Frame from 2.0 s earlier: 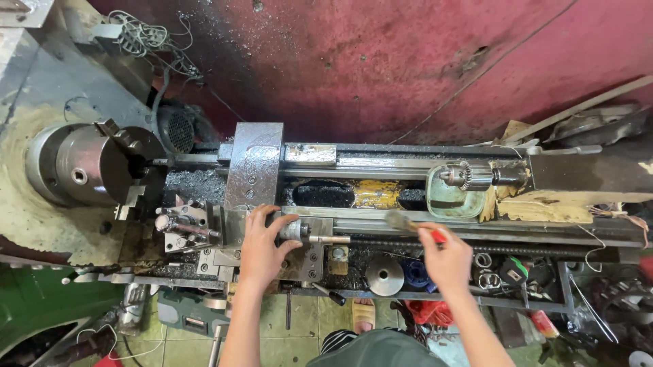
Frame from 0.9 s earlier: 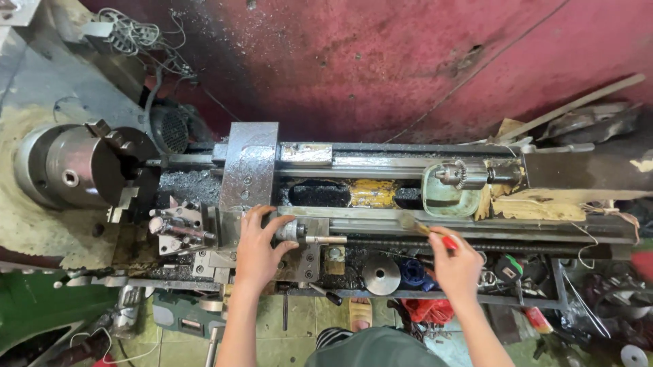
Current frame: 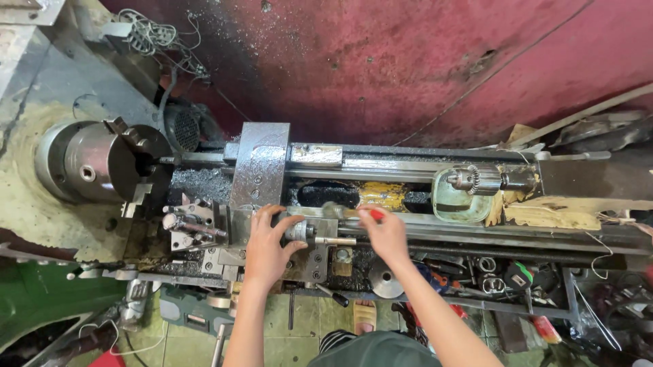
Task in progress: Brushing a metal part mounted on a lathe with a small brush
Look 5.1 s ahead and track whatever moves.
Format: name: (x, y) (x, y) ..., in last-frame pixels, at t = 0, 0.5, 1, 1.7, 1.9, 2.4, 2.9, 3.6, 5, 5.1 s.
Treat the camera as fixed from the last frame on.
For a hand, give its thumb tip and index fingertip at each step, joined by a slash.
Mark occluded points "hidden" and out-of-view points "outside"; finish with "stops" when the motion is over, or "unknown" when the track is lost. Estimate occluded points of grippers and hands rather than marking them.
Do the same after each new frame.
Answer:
small red-handled brush: (353, 213) (377, 227) (444, 232) (357, 216) (362, 217) (458, 240) (378, 227) (443, 235) (439, 239) (424, 235)
right hand: (359, 216)/(354, 212) (381, 233)/(378, 230) (449, 236)/(445, 233) (364, 221)/(359, 215) (369, 221)/(364, 216) (465, 243)/(461, 241) (382, 226)/(378, 224) (453, 236)/(448, 232) (442, 240)/(439, 240) (426, 236)/(424, 236)

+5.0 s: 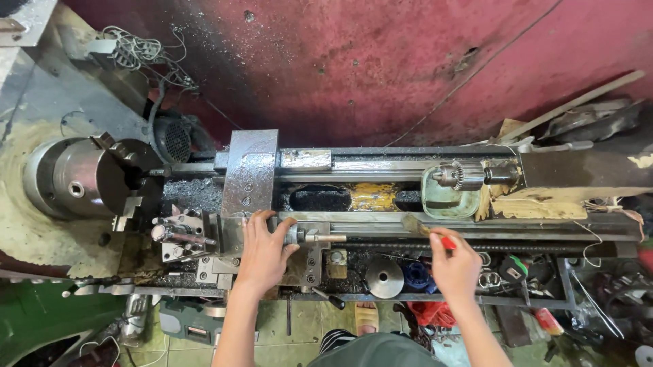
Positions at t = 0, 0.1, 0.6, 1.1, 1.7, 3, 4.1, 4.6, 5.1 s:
small red-handled brush: (428, 233) (414, 230) (335, 213) (404, 221) (403, 218) (341, 209) (376, 230) (443, 231) (403, 225)
right hand: (432, 235)/(429, 234) (415, 231)/(414, 231) (341, 214)/(336, 209) (409, 222)/(407, 219) (405, 217)/(403, 220) (347, 212)/(342, 206) (379, 237)/(376, 234) (446, 234)/(445, 232) (406, 231)/(403, 228)

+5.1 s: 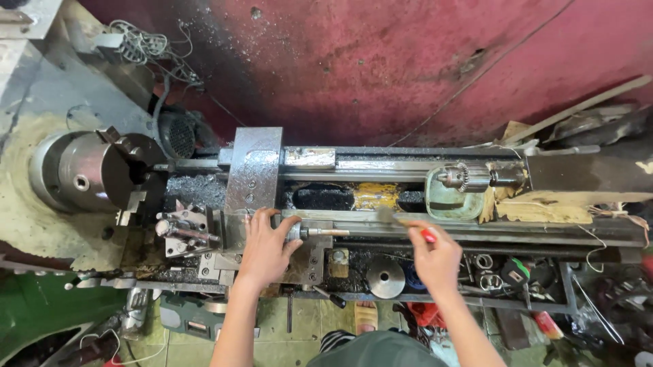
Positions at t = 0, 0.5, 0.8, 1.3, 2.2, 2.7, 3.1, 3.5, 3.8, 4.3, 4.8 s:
small red-handled brush: (406, 225) (380, 227) (349, 218) (400, 225) (445, 231) (365, 219) (362, 216) (421, 223) (362, 230) (439, 230) (383, 227)
right hand: (409, 231)/(406, 228) (379, 230)/(378, 230) (356, 221)/(353, 217) (402, 226)/(401, 224) (450, 235)/(448, 233) (371, 224)/(365, 221) (366, 220)/(362, 216) (429, 226)/(425, 220) (366, 237)/(364, 231) (443, 232)/(442, 231) (382, 228)/(382, 227)

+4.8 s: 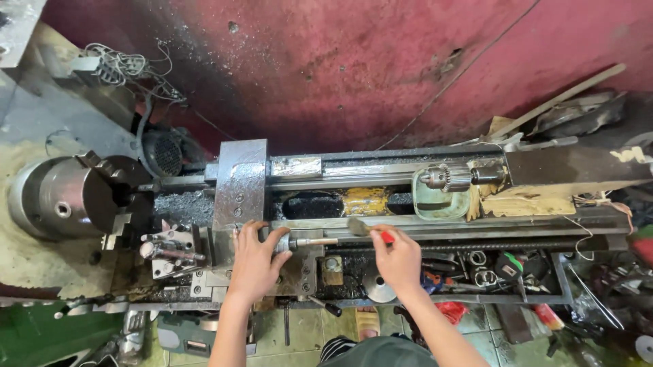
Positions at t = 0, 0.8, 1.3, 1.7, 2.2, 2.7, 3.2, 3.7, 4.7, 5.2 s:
small red-handled brush: (371, 231) (436, 234) (348, 222) (387, 229) (420, 234) (342, 216) (390, 227) (383, 228) (335, 223) (383, 227)
right hand: (370, 233)/(371, 232) (437, 236)/(436, 235) (355, 223)/(351, 223) (392, 228)/(393, 231) (422, 236)/(421, 237) (345, 222)/(343, 219) (398, 229)/(395, 226) (382, 230)/(382, 230) (340, 226)/(335, 223) (386, 229)/(383, 228)

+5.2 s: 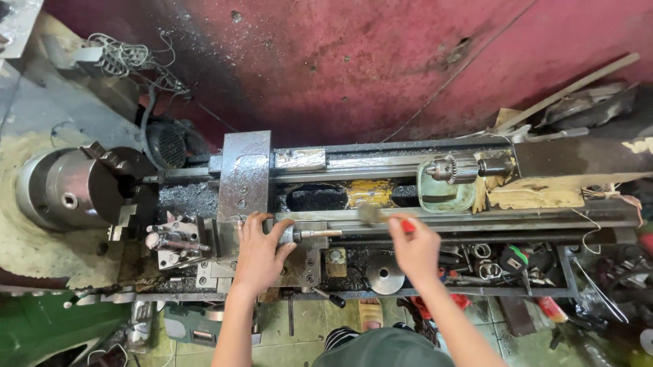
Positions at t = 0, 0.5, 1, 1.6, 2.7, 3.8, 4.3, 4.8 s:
small red-handled brush: (387, 219) (405, 223) (403, 217) (406, 225) (430, 227) (436, 228) (362, 223) (420, 213)
right hand: (389, 221)/(387, 220) (407, 225)/(406, 225) (408, 219)/(405, 216) (408, 227)/(405, 227) (434, 227)/(433, 228) (441, 232)/(437, 229) (367, 226)/(365, 224) (425, 219)/(422, 216)

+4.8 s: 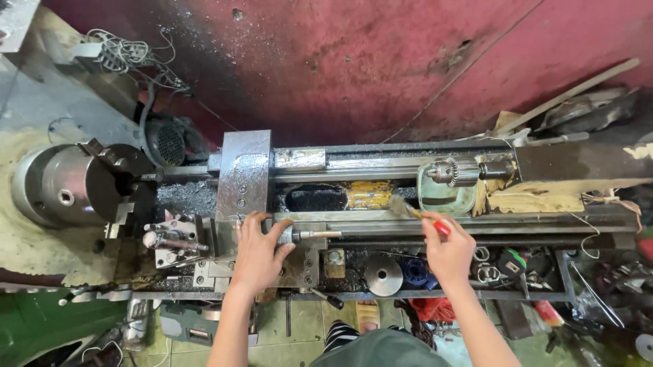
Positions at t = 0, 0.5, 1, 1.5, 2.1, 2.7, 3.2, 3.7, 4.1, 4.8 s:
small red-handled brush: (419, 215) (350, 215) (406, 222) (387, 224) (380, 229) (392, 234) (397, 230) (375, 229) (340, 217) (355, 228)
right hand: (424, 221)/(422, 218) (357, 219)/(354, 215) (412, 222)/(411, 220) (385, 226)/(388, 227) (378, 234)/(378, 233) (386, 241)/(391, 228) (396, 232)/(397, 233) (372, 230)/(373, 232) (346, 216)/(343, 216) (356, 233)/(355, 231)

